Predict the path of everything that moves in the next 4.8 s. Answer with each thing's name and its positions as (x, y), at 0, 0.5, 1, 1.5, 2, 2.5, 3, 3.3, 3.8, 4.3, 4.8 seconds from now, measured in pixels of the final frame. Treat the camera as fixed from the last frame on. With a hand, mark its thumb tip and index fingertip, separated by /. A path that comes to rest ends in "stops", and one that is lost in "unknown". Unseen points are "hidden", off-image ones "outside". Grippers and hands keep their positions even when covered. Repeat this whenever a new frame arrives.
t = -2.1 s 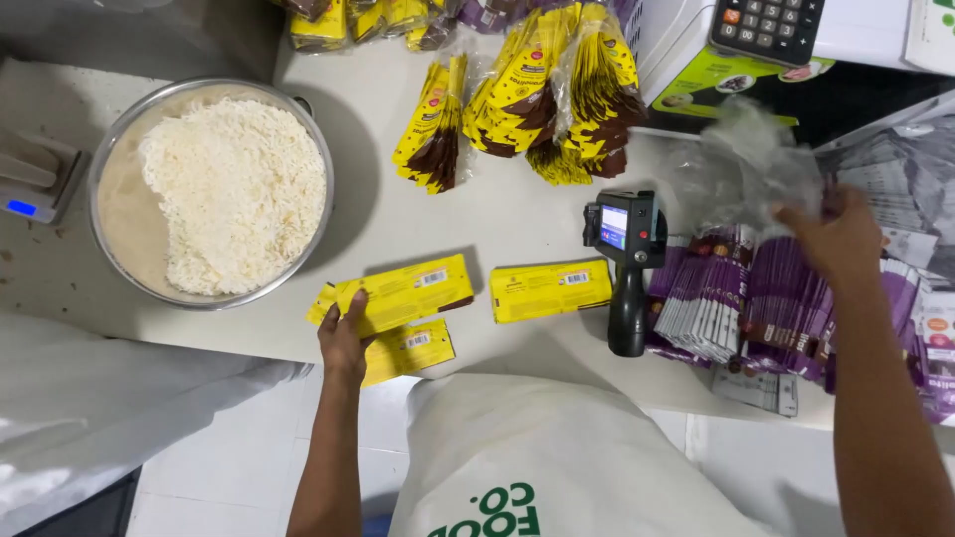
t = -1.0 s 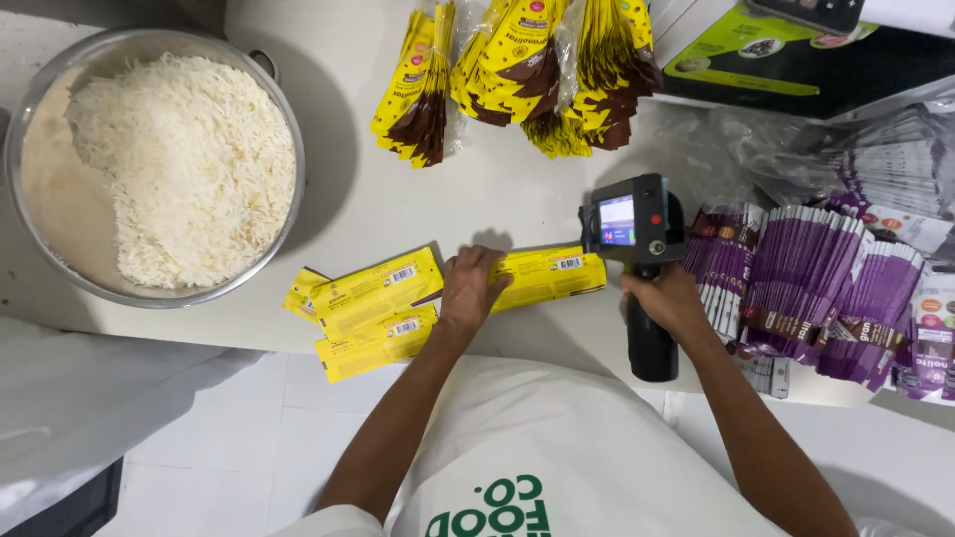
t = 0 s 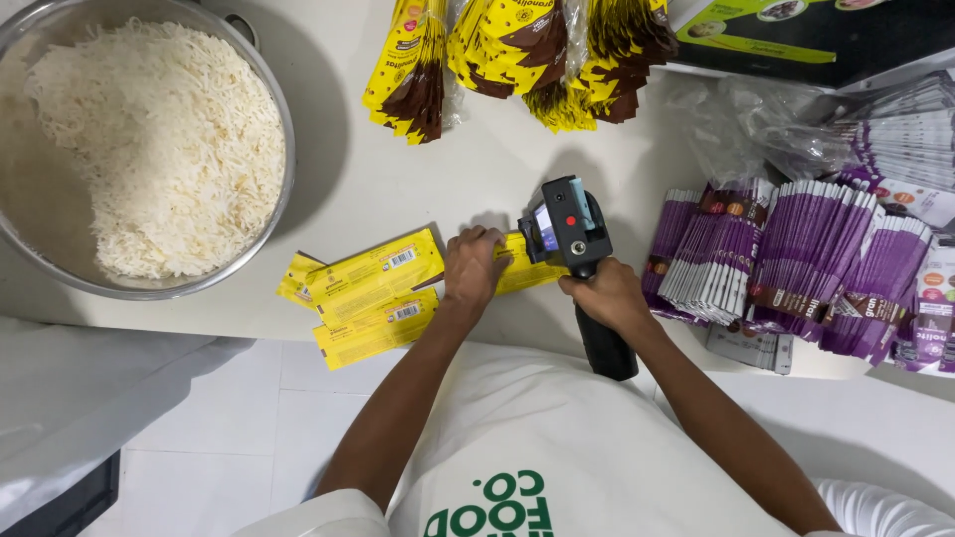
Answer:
black handheld inkjet printer: (579, 257) (657, 244) (660, 251) (662, 252) (665, 255) (662, 260) (651, 270) (656, 277) (671, 283) (657, 279) (642, 289)
stack of yellow wrappers: (376, 274) (376, 274) (376, 274) (376, 274) (376, 274) (376, 274) (381, 271) (381, 266) (380, 229) stops
yellow wrapper: (537, 260) (537, 260) (537, 260) (537, 260) (537, 260) (544, 259) (501, 285) (501, 285) (501, 285) (440, 319) (382, 320)
left hand: (509, 260)/(501, 248) (506, 257)/(501, 243) (507, 258)/(498, 244) (508, 259)/(499, 245) (508, 259)/(500, 244) (502, 264)/(498, 258) (409, 300)/(385, 245) (414, 280)/(397, 239) (422, 235)/(398, 152) (417, 315)/(409, 304) (363, 348)/(379, 289)
right hand: (562, 283)/(577, 291) (624, 265)/(643, 274) (617, 267)/(652, 274) (621, 272)/(644, 284) (625, 279)/(646, 285) (629, 283)/(645, 294) (625, 293)/(638, 305) (630, 301)/(646, 306) (632, 311)/(664, 305) (642, 307)/(645, 301) (627, 315)/(629, 312)

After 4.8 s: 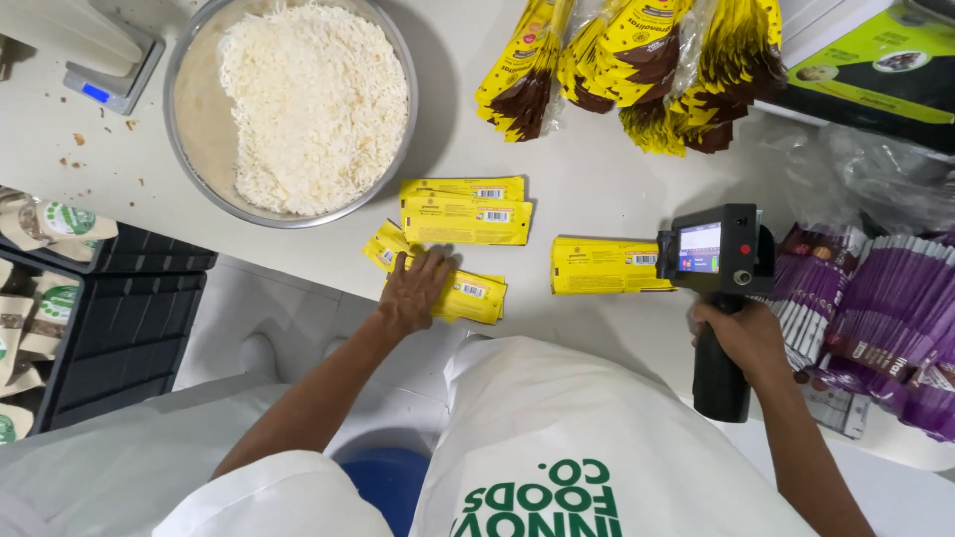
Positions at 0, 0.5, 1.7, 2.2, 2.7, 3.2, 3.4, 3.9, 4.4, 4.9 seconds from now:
black handheld inkjet printer: (719, 289) (716, 290) (675, 286) (668, 287) (684, 289) (730, 290) (733, 287) (702, 270) (688, 263) (740, 274)
small stack of yellow wrappers: (448, 291) (446, 294) (441, 303) (416, 289) (417, 283) stops
yellow wrapper: (612, 265) (612, 265) (612, 265) (612, 265) (612, 265) (612, 265) (612, 265) (612, 265) (612, 265) (611, 208)
left hand: (429, 311)/(456, 260) (414, 300)/(421, 258) (440, 312)/(448, 271) (405, 286)/(392, 291) (445, 271)/(392, 230) (478, 243)/(479, 177) (532, 224)/(527, 186) (583, 265)/(580, 249) (582, 265)/(579, 252) (566, 209)/(569, 191)
right hand: (697, 316)/(699, 316) (697, 320)/(696, 327) (654, 318)/(656, 310) (648, 317)/(648, 312) (636, 314)/(658, 317) (682, 308)/(700, 317) (687, 301)/(709, 313) (673, 288)/(679, 303) (661, 287)/(675, 294) (697, 288)/(714, 304)

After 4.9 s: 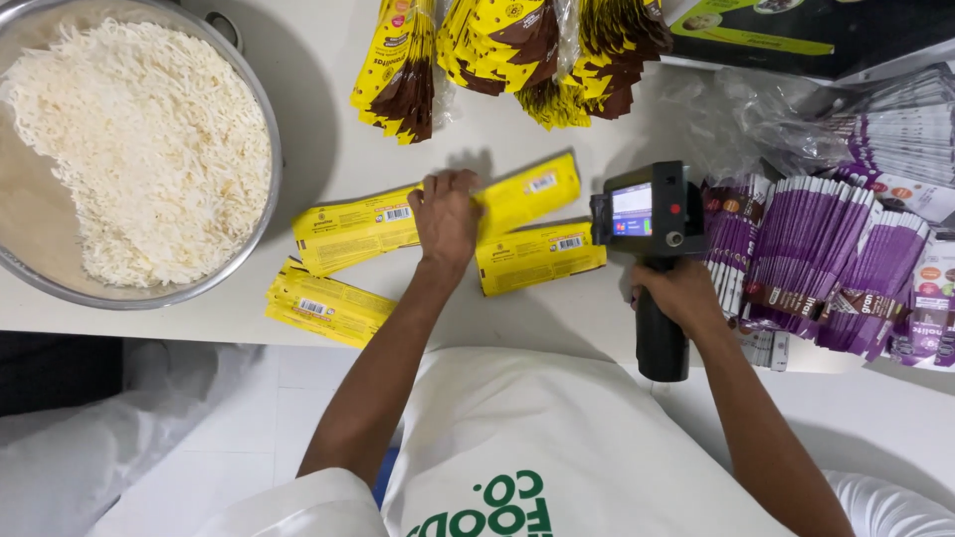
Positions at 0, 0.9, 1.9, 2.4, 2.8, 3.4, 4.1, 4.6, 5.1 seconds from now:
black handheld inkjet printer: (655, 251) (657, 248) (665, 251) (657, 255) (602, 254) (647, 245) (614, 246) (660, 245) (655, 250)
yellow wrapper: (522, 195) (498, 179) (498, 179) (498, 179) hidden hidden hidden hidden hidden
yellow wrapper: (542, 255) (542, 255) (542, 255) (536, 209) (506, 195) (506, 195) hidden hidden hidden
yellow wrapper: hidden hidden hidden (540, 260) (540, 260) (531, 239) (494, 186) (494, 186) hidden
left hand: (476, 207)/(474, 188) (500, 257)/(493, 251) (539, 262)/(514, 234) (511, 205)/(507, 200) (510, 252)/(506, 233) (498, 237)/(495, 230) (506, 255)/(499, 244) (499, 251)/(495, 244) (507, 261)/(499, 250)
right hand: (617, 275)/(636, 283) (622, 275)/(640, 280) (626, 275)/(645, 282) (620, 279)/(643, 284) (577, 281)/(594, 282) (614, 272)/(634, 278) (585, 273)/(604, 276) (625, 268)/(642, 280) (613, 268)/(645, 275)

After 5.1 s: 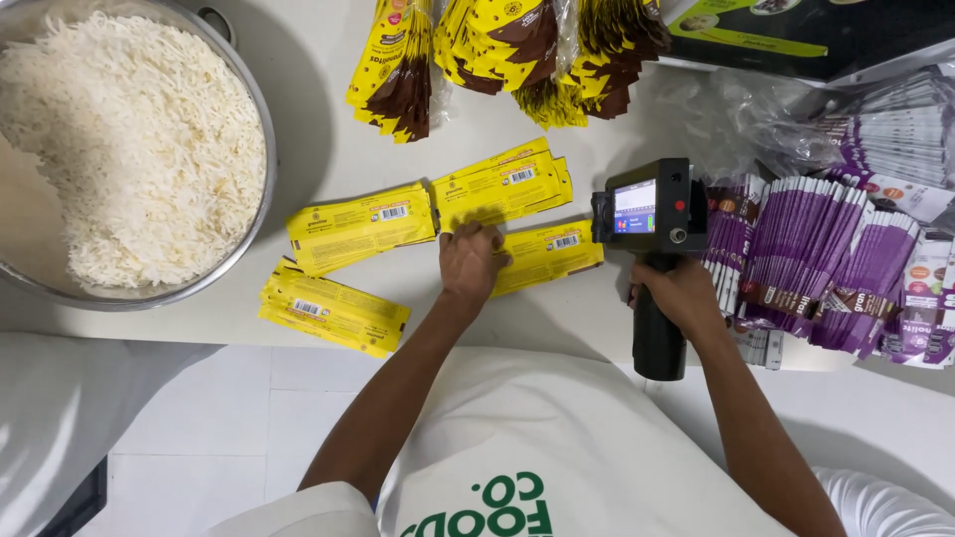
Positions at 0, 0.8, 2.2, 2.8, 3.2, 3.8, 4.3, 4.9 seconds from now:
black handheld inkjet printer: (655, 248) (610, 257) (581, 258) (615, 253) (603, 255) (579, 257) (660, 248) (604, 262)
left hand: (506, 259)/(497, 249) (506, 257)/(501, 239) (504, 264)/(494, 250) (488, 226)/(484, 215) (498, 262)/(494, 253) stops
right hand: (613, 266)/(644, 274) (587, 285)/(598, 291) (562, 285)/(574, 296) (588, 281)/(605, 294) (581, 281)/(599, 292) (561, 283)/(573, 289) (626, 272)/(650, 272) (577, 291)/(591, 292)

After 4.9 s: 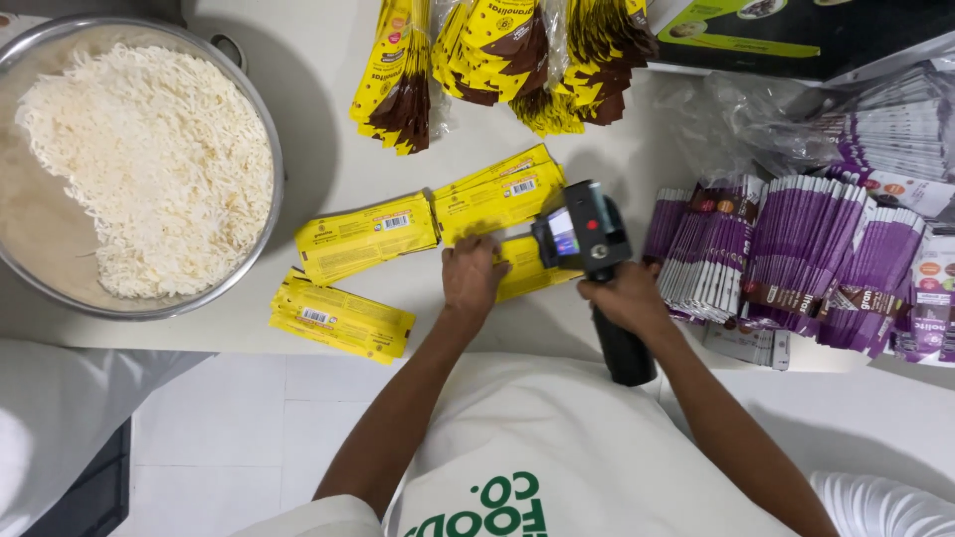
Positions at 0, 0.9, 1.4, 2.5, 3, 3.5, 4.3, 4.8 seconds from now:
black handheld inkjet printer: (600, 263) (576, 259) (653, 248) (598, 257) (638, 247) (662, 252) (625, 254) (577, 261)
left hand: (505, 265)/(497, 255) (504, 263)/(498, 250) (501, 256)/(495, 251) (508, 253)/(506, 235) (506, 258)/(501, 249) (503, 252)/(500, 250) (508, 262)/(502, 254) (507, 258)/(501, 244)
right hand: (573, 292)/(588, 293) (555, 287)/(571, 287) (626, 271)/(642, 286) (569, 284)/(583, 288) (609, 273)/(631, 275) (626, 275)/(648, 282) (602, 281)/(620, 287) (559, 286)/(575, 290)

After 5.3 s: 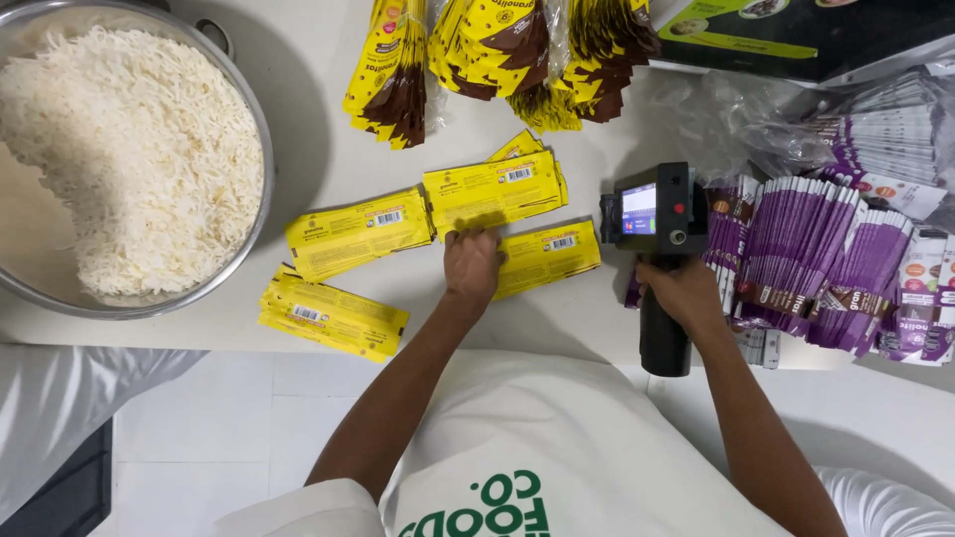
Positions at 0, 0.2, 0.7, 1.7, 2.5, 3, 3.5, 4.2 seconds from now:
black handheld inkjet printer: (658, 249) (660, 250) (585, 264) (581, 259) (657, 254) (579, 262) (621, 251) (648, 252)
yellow wrapper: hidden hidden (528, 264) (528, 264) (525, 221) (491, 188) hidden hidden
left hand: (502, 256)/(496, 248) (503, 254)/(498, 253) (504, 264)/(495, 253) (509, 261)/(504, 242) (482, 226)/(478, 222) (499, 261)/(492, 252) (478, 223)/(470, 208) (467, 225)/(456, 198)
right hand: (626, 270)/(645, 280) (629, 267)/(649, 277) (562, 293)/(576, 299) (559, 283)/(575, 285) (620, 280)/(645, 279) (564, 286)/(578, 288) (593, 279)/(609, 291) (618, 275)/(639, 286)

